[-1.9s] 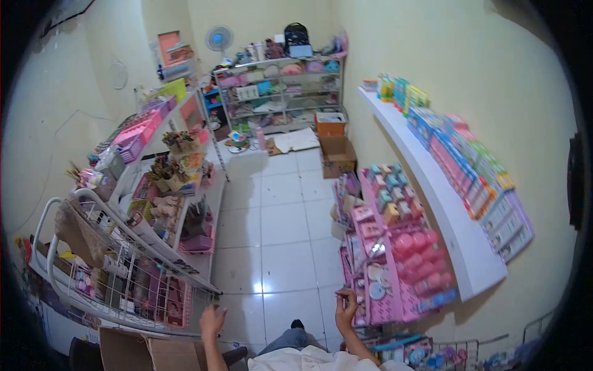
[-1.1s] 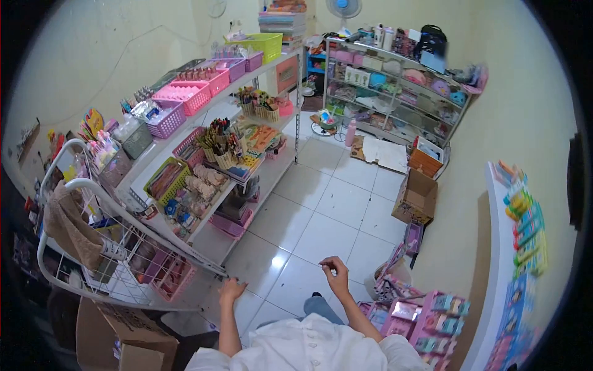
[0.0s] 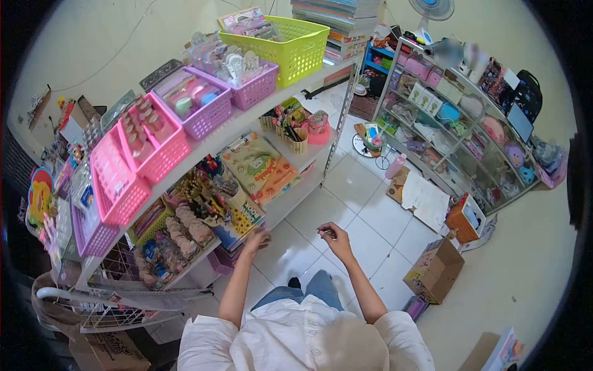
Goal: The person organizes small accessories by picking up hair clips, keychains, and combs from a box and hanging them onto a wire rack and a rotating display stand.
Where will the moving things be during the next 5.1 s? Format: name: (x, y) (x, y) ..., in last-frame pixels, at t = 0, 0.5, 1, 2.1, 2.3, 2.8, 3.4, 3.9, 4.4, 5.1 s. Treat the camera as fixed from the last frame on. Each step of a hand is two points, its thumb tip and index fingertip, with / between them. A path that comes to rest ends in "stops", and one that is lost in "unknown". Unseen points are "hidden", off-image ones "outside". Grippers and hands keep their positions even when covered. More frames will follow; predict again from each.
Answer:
small dark pink-tipped accessory: (324, 231) (331, 156) hidden (329, 151) (327, 154) (327, 154) hidden hidden hidden hidden
left hand: (266, 229)/(263, 229) (291, 150)/(287, 153) (292, 138)/(284, 138) (305, 151)/(301, 150) (302, 152)/(297, 152) (299, 184)/(295, 183) (267, 341)/(267, 340) outside outside unknown
right hand: (321, 233)/(320, 230) (333, 152)/(333, 147) (316, 124)/(318, 107) (342, 155)/(341, 139) (348, 162)/(346, 149) (334, 173)/(330, 166) (267, 314)/(258, 312) (208, 352)/(205, 350) (103, 370)/(92, 363) (92, 361)/(83, 353)

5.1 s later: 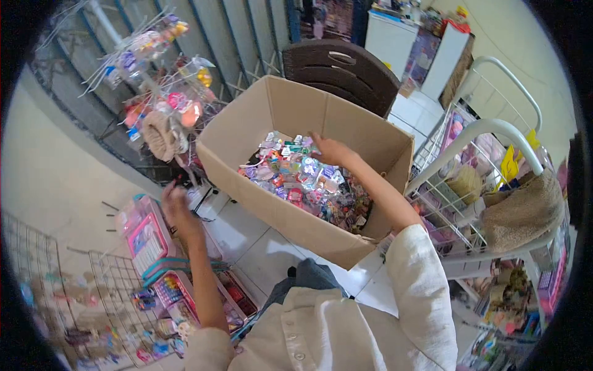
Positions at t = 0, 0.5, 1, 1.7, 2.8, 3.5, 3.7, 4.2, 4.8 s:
red hair clip packet with purple header: hidden (326, 158) (333, 147) (309, 128) (145, 75) (122, 125) (143, 82) (115, 112) (166, 44)
clear hair clip packet with purple header: hidden hidden hidden hidden (102, 173) (114, 188) (116, 185) (123, 174) (122, 175)
white rotating display stand: (148, 79) (148, 79) (148, 79) (148, 79) (138, 68) (129, 66) stops
left hand: (179, 193)/(174, 184) (273, 154)/(282, 149) (291, 177)/(299, 167) (287, 149)/(290, 143) (100, 173)/(102, 171) (109, 187)/(109, 189) (110, 186)/(112, 185) (116, 177)/(118, 175) (116, 176)/(117, 174)
right hand: (310, 157)/(313, 133) (310, 173)/(309, 160) (334, 141)/(339, 140) (311, 117)/(312, 117) (138, 68)/(143, 64) (120, 121)/(121, 114) (135, 80)/(140, 76) (110, 106)/(113, 101) (160, 30)/(162, 33)

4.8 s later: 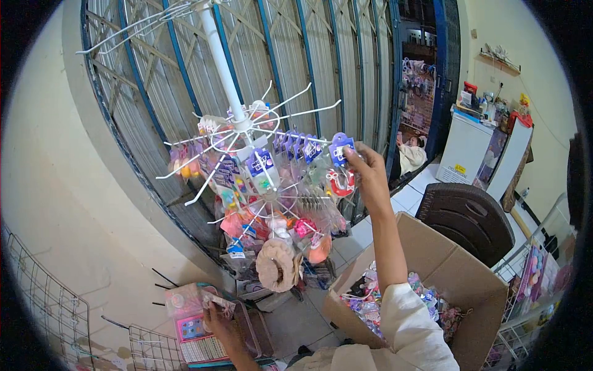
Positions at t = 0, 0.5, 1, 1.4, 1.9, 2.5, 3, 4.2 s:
red hair clip packet with purple header: (341, 170) (364, 152) (354, 129) (331, 141) (316, 145) (316, 145) hidden hidden
clear hair clip packet with purple header: (219, 304) (223, 277) (280, 210) (275, 226) (243, 256) (265, 245) (306, 243) (239, 226)
left hand: (211, 305)/(210, 298) (210, 279)/(210, 272) (283, 216)/(273, 208) (279, 225)/(269, 218) (232, 258)/(236, 246) (137, 183)/(147, 170) (252, 256)/(233, 220) (180, 212)/(177, 192)
right hand: (347, 151)/(343, 151) (357, 137)/(347, 136) (350, 115)/(338, 113) (326, 124)/(323, 130) (272, 254)/(271, 241) (274, 246)/(273, 236) (314, 247)/(312, 226) (244, 217)/(263, 220)

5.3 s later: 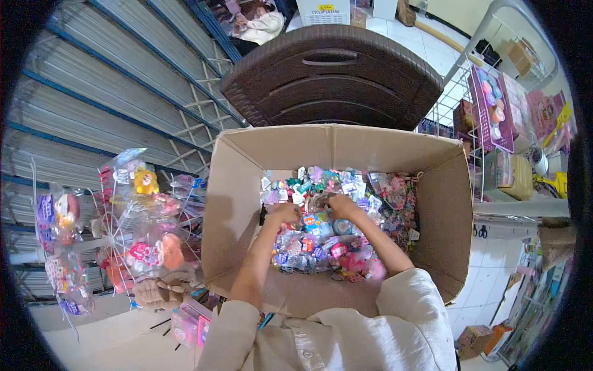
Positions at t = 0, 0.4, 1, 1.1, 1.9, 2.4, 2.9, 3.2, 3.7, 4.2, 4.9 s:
blue comb set package: (318, 223) (318, 226) (171, 368) outside hidden hidden hidden hidden hidden hidden hidden
left hand: (298, 225)/(298, 218) (302, 217)/(298, 210) (154, 362)/(151, 366) outside unknown
right hand: (331, 216)/(325, 206) (320, 213)/(321, 204) outside/(136, 368) outside unknown

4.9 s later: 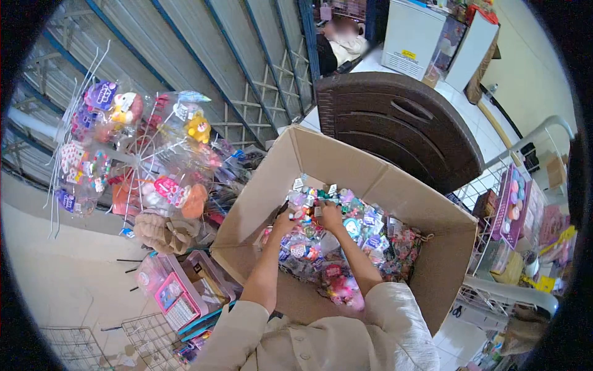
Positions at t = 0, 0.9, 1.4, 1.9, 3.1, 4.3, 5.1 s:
red pom-pom keychain with pink tag: hidden (307, 211) (263, 229) (215, 268) outside outside outside
green strap keychain: hidden (341, 223) (321, 235) (241, 307) outside outside outside
small white paper tag: hidden (355, 206) (336, 227) (212, 312) hidden hidden hidden
left hand: (299, 222)/(293, 210) (283, 194)/(282, 190) (196, 229)/(202, 226) (151, 275)/(154, 283) outside outside outside
right hand: (318, 219)/(321, 201) (355, 204)/(359, 202) (339, 220)/(343, 214) (197, 313)/(203, 293) outside outside outside

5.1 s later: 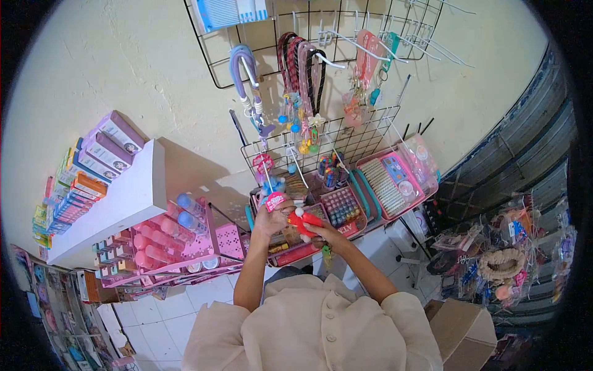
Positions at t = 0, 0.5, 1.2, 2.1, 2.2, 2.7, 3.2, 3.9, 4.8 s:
red pom-pom keychain with pink tag: (302, 221) (293, 231) (273, 199) stops
green strap keychain: (326, 255) (340, 249) (366, 217) (384, 173) (383, 167) (385, 117) (386, 109) (369, 102) hidden
small white paper tag: hidden hidden (383, 180) (415, 159) (409, 153) (418, 115) (418, 108) (384, 94) hidden
left hand: (275, 194)/(280, 197) (272, 196)/(278, 199) (262, 195)/(254, 192) (383, 152)/(373, 120) (396, 142)/(393, 108) (416, 64)/(415, 50) (401, 54)/(396, 48) (363, 64)/(373, 57) (336, 280)/(338, 279)
right hand: (306, 225)/(303, 228) (328, 217)/(321, 215) (392, 168)/(370, 169) (429, 142)/(412, 150) (421, 137)/(405, 145) (406, 107)/(402, 104) (406, 101)/(403, 98) (387, 105)/(395, 98) (357, 300)/(356, 301)

